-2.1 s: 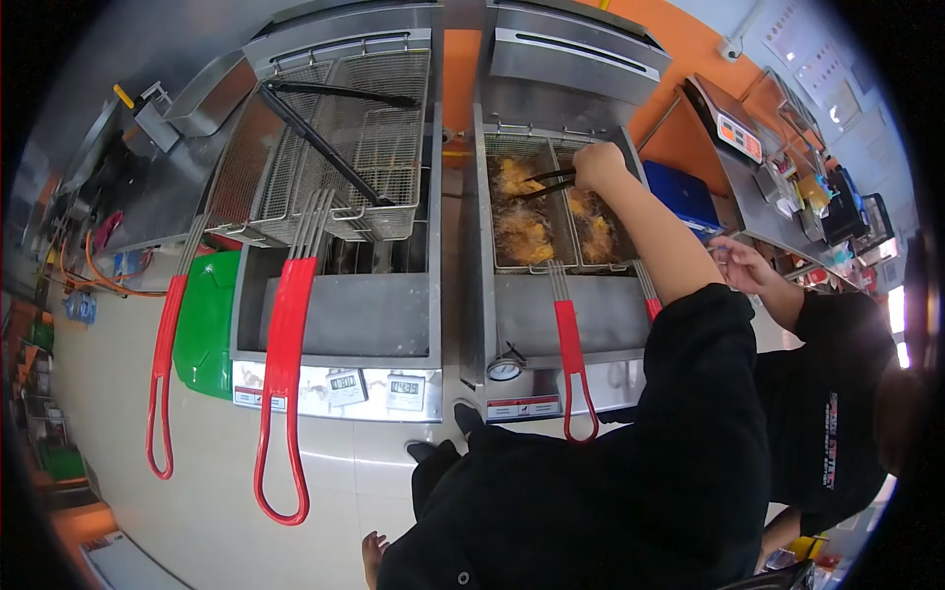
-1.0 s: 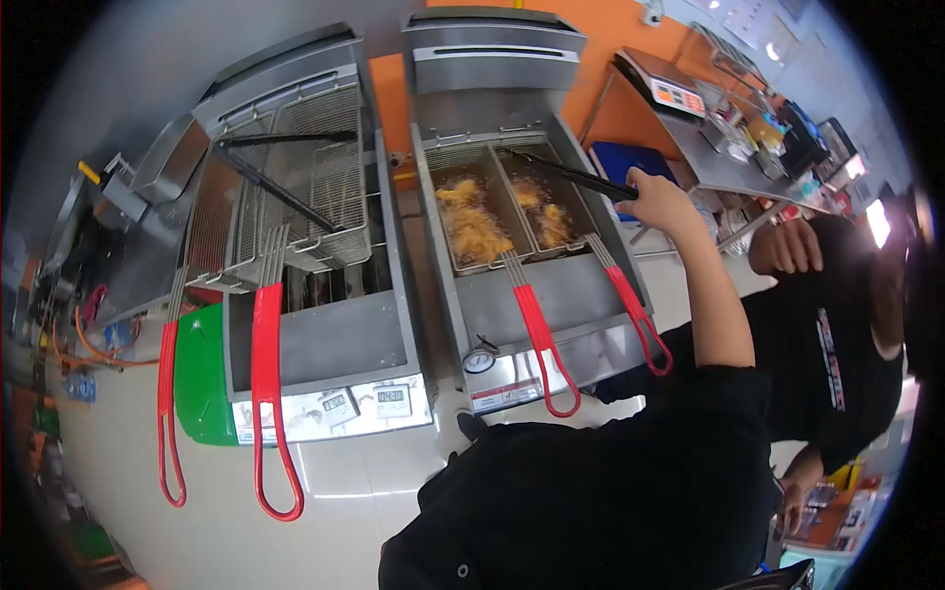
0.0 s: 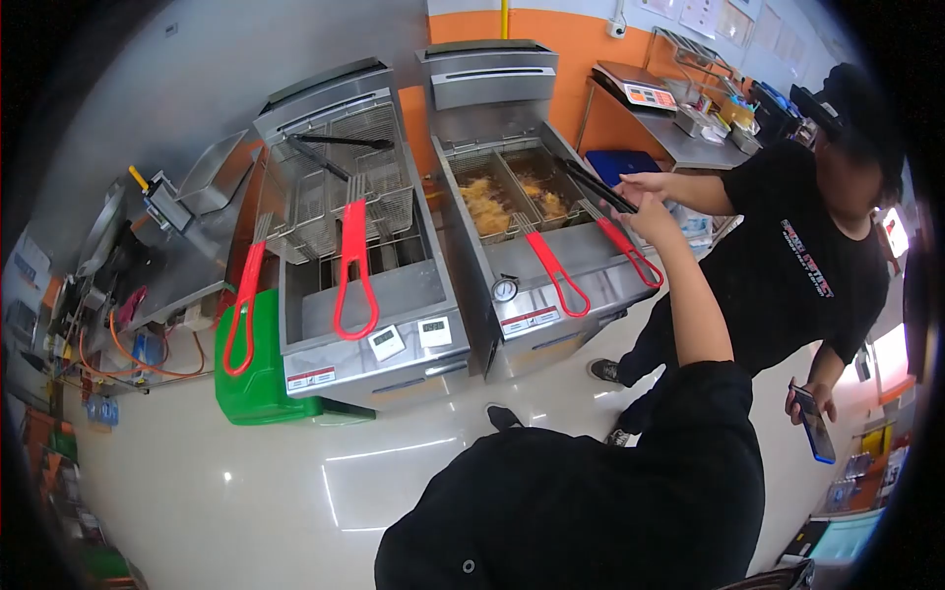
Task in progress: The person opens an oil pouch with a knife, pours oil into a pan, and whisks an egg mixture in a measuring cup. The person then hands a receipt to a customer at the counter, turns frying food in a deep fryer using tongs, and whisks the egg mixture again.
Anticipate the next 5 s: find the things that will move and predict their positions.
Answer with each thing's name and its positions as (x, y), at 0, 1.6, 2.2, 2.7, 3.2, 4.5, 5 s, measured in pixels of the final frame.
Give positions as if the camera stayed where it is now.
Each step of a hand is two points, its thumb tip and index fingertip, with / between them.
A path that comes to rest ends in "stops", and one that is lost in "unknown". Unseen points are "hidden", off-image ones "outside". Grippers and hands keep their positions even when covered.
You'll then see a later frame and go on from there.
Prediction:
left hand: (379, 549)/(381, 545) (265, 550)/(272, 549) (131, 492)/(135, 490) (148, 552)/(154, 556) (119, 509)/(123, 511) (56, 355)/(57, 341) (56, 355)/(56, 341)
right hand: (620, 214)/(642, 202) (75, 477)/(81, 483) (52, 388)/(50, 379) (96, 433)/(100, 436) (130, 417)/(135, 418) (41, 336)/(42, 338) (42, 340)/(45, 344)

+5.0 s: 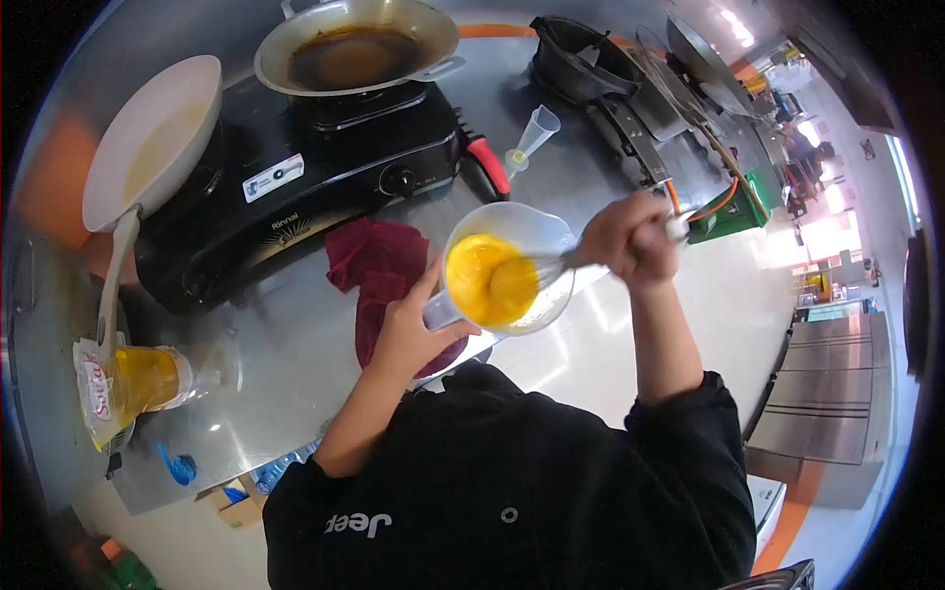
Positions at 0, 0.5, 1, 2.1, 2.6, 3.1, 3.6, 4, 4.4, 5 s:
metal whisk: (564, 261) (562, 289) (556, 299) (594, 290) (588, 307) (594, 297) (592, 301) (602, 265) (604, 268) (582, 277)
left hand: (477, 329)/(444, 248) (471, 324)/(439, 246) (475, 326)/(444, 249) (475, 333)/(447, 259) (468, 330)/(441, 256) (481, 334)/(452, 256) (477, 329)/(450, 256) (482, 331)/(456, 258) (486, 335)/(460, 263) (487, 336)/(461, 266)
right hand: (640, 222)/(624, 251) (645, 279)/(626, 282) (614, 315)/(600, 310) (687, 272)/(661, 284) (669, 322)/(646, 324) (685, 287)/(660, 302) (668, 310)/(642, 312) (696, 254)/(676, 258) (661, 249)/(643, 254) (662, 266)/(642, 272)

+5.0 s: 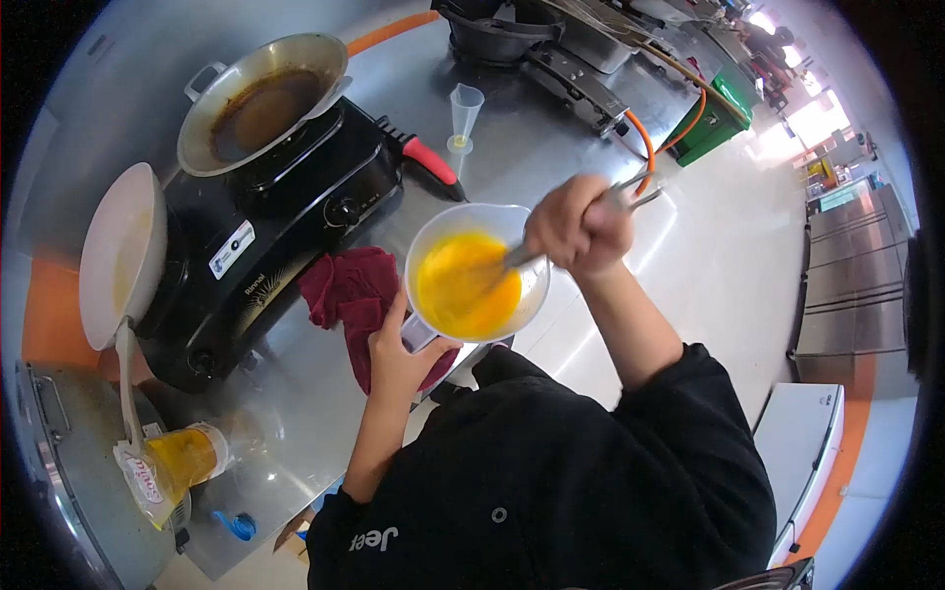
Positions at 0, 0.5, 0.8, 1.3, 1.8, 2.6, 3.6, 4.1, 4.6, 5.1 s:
clear plastic measuring jug: (475, 274) (469, 268) (478, 268) (478, 259) (484, 257) (483, 240) (472, 204) (477, 205) (482, 213) (481, 214)
metal whisk: (520, 255) (503, 277) (532, 238) (514, 217) (515, 214) (499, 233) (505, 174) (520, 153) (516, 162) (526, 179)
left hand: (458, 337)/(410, 278) (453, 331)/(402, 269) (460, 333)/(409, 267) (462, 325)/(411, 264) (467, 323)/(418, 259) (480, 303)/(422, 249) (485, 264)/(416, 227) (485, 270)/(416, 225) (487, 277)/(422, 231) (485, 276)/(421, 231)
right hand: (597, 219)/(579, 231) (553, 219)/(546, 236) (586, 189)/(578, 209) (545, 199)/(546, 201) (551, 179)/(552, 180) (502, 204)/(495, 200) (525, 130)/(525, 146) (593, 115)/(576, 135) (543, 102)/(547, 122) (522, 146)/(525, 148)

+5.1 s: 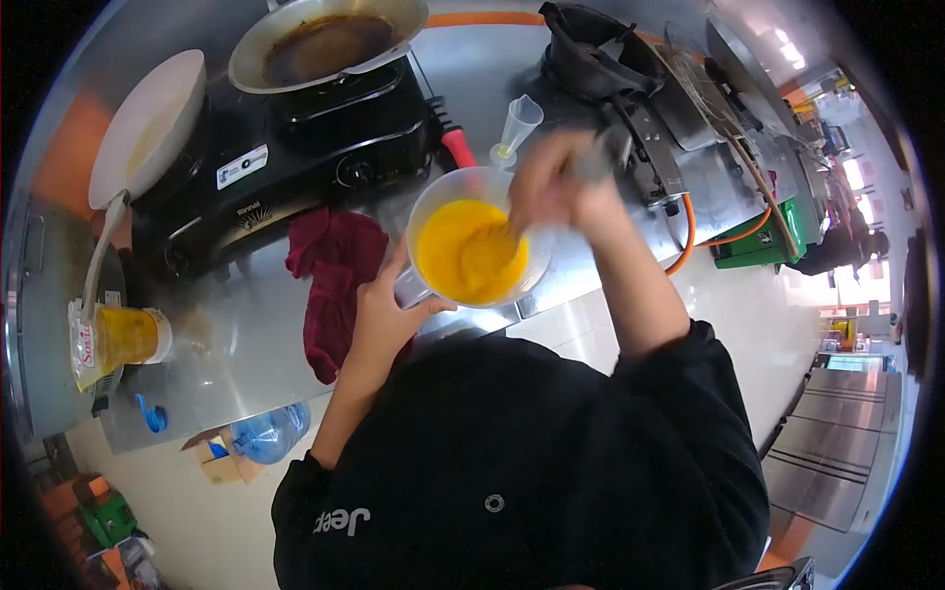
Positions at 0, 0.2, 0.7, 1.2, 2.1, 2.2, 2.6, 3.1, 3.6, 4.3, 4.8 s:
clear plastic measuring jug: (477, 237) (466, 233) (474, 235) (480, 240) (499, 261) (507, 263) (498, 258) (498, 264) (510, 263) (495, 275) (484, 270)
metal whisk: (521, 226) (509, 245) (496, 250) (507, 232) (532, 288) (568, 231) (553, 241) (598, 225) (565, 222) (536, 279) (548, 271)
left hand: (452, 300)/(410, 229) (445, 292)/(399, 224) (456, 293)/(408, 222) (464, 305)/(422, 237) (467, 315)/(429, 247) (471, 320)/(438, 256) (468, 316)/(437, 269) (467, 315)/(447, 276) (478, 324)/(441, 253) (462, 331)/(427, 259) (453, 322)/(415, 261)
right hand: (532, 189)/(537, 192) (521, 229)/(531, 231) (560, 220)/(548, 238) (509, 204)/(512, 203) (545, 230)/(547, 222) (622, 245)/(607, 231) (534, 236)/(540, 236) (591, 242)/(581, 236) (633, 199)/(625, 201) (549, 299)/(556, 295) (544, 262)/(537, 251)

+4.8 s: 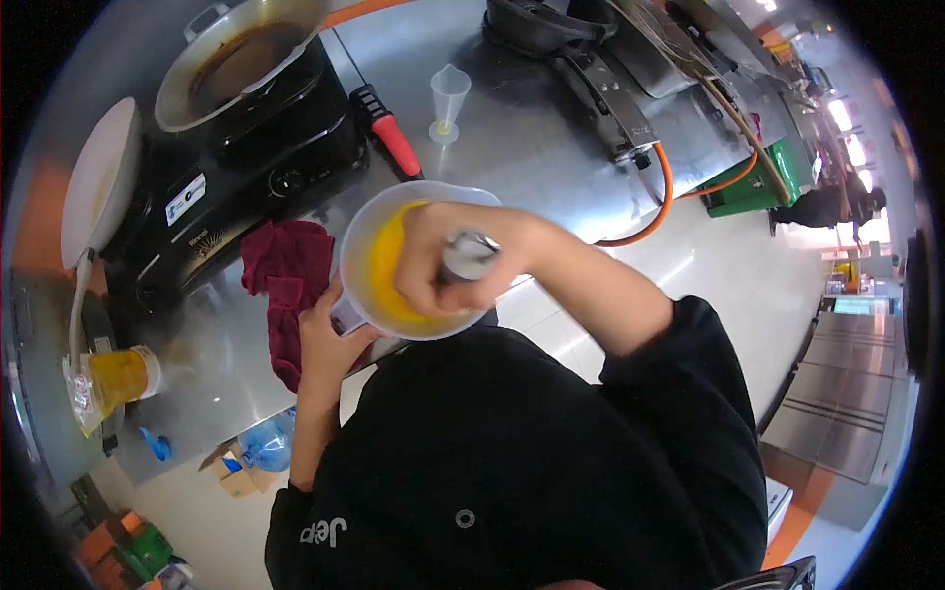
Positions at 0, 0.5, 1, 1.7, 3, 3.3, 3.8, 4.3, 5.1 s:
clear plastic measuring jug: (418, 261) (418, 255) (404, 251) (410, 251) (400, 260) (397, 275) (413, 277) (408, 252) (412, 240)
metal whisk: (440, 267) (413, 270) (386, 262) (399, 195) (390, 217) (397, 224) (413, 222) (412, 198) (412, 185)
left hand: (391, 322)/(345, 265) (397, 316)/(350, 247) (389, 322)/(346, 256) (388, 319)/(341, 250) (387, 333)/(336, 256) (379, 339)/(339, 261) (381, 335)/(343, 261) (390, 324)/(338, 254) (391, 309)/(343, 240)
right hand: (430, 258)/(426, 246) (459, 250)/(479, 251) (439, 217)/(455, 245) (444, 109)/(470, 167) (460, 137)/(435, 178) (451, 154)/(451, 192) (468, 173)/(463, 218) (444, 127)/(464, 162) (430, 108)/(449, 126)

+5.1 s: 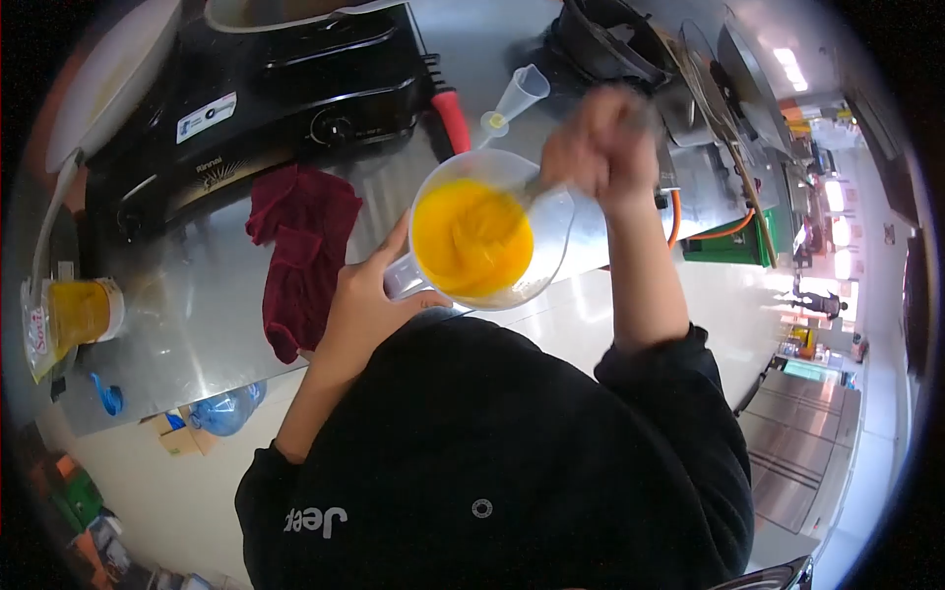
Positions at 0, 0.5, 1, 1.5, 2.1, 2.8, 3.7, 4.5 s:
clear plastic measuring jug: (489, 230) (482, 234) (474, 235) (471, 223) (464, 227) (476, 232) (464, 228) (469, 227)
metal whisk: (543, 183) (539, 227) (508, 244) (500, 216) (615, 218) (546, 185) (657, 223) (552, 234)
left hand: (446, 295)/(412, 210) (435, 288)/(406, 213) (438, 294)/(405, 209) (439, 290)/(398, 208) (427, 294)/(382, 223) (434, 305)/(397, 224) (431, 295)/(383, 212) (428, 297)/(381, 214)
right hand: (597, 123)/(595, 142) (544, 171)/(554, 184) (569, 256)/(553, 264) (526, 231)/(510, 223) (718, 256)/(675, 241) (635, 157)/(608, 176) (803, 286)/(781, 280) (668, 222)/(627, 213)

